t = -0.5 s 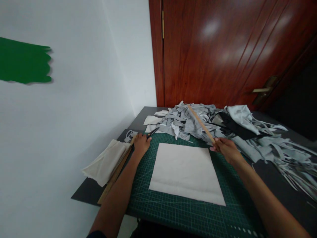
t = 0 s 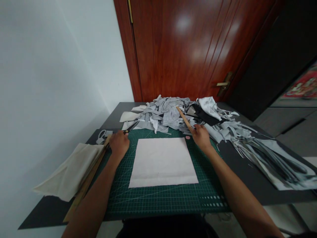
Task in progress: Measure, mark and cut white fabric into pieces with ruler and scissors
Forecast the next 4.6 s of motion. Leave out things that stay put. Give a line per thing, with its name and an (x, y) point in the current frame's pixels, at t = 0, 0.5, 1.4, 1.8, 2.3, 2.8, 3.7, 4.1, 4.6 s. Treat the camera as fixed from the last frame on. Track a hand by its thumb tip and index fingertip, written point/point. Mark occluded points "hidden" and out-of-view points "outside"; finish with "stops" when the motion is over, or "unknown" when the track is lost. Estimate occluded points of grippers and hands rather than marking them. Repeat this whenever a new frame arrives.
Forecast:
black scissors: (127, 131) (147, 142) (189, 207) outside outside outside outside stops
white fabric rectangle: (162, 160) (162, 160) (163, 164) (161, 174) (161, 183) stops
left hand: (127, 134)/(124, 135) (146, 132)/(146, 133) (165, 171)/(168, 149) (165, 184)/(168, 158) (171, 192)/(168, 165) (188, 184)/(190, 161) stops
right hand: (192, 128)/(191, 127) (157, 153)/(154, 143) (195, 234)/(184, 194) outside/(221, 231) unknown

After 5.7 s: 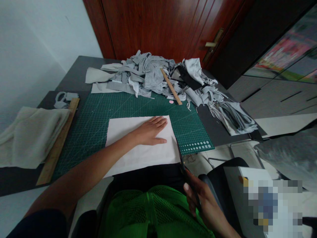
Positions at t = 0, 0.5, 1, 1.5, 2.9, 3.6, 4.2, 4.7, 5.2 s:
black scissors: (185, 171) (184, 168) (184, 168) (184, 168) (182, 164) (182, 164) (182, 164) (181, 158) (180, 157)
right hand: (183, 182)/(180, 168) (182, 180)/(179, 166) (182, 183)/(181, 166) (182, 183)/(179, 167) (181, 172)/(181, 162) (180, 173)/(181, 161) (180, 174)/(181, 161) (180, 166)/(180, 158) (178, 166)/(179, 157)

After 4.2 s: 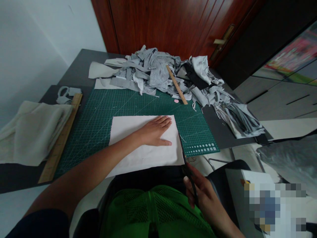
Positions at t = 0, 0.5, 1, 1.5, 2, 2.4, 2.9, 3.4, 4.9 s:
black scissors: (187, 166) (186, 160) (185, 159) (185, 159) (184, 159) (185, 158) (184, 157) (184, 157) (182, 148)
right hand: (186, 177)/(185, 162) (186, 168)/(185, 159) (184, 169)/(184, 159) (183, 169)/(183, 159) (183, 171)/(184, 159) (186, 167)/(185, 160) (183, 166)/(183, 158) (182, 166)/(183, 157) (181, 156)/(182, 152)

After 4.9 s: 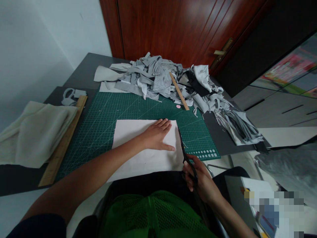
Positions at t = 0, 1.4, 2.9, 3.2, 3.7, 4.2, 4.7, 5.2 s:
black scissors: (185, 153) (183, 147) (183, 145) (181, 142) stops
right hand: (184, 162)/(184, 157) (184, 155)/(185, 153) (185, 154)/(186, 152) (180, 148)/(183, 148) (179, 148)/(182, 147) (178, 148)/(180, 148) stops

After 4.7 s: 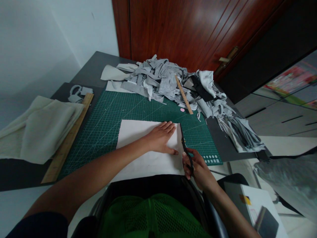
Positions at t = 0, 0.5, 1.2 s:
black scissors: (185, 145) (185, 146) (200, 149)
left hand: (178, 154)/(177, 128) (178, 155)/(176, 127) (177, 151)/(174, 135)
right hand: (183, 153)/(184, 151) (183, 153)/(185, 152) (199, 158)/(201, 155)

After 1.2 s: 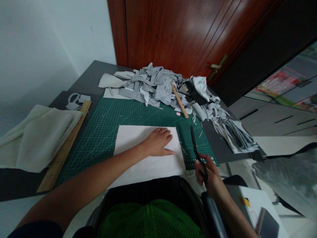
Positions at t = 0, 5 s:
black scissors: (197, 151) (202, 139)
left hand: (175, 154)/(171, 139) (174, 165)/(170, 169)

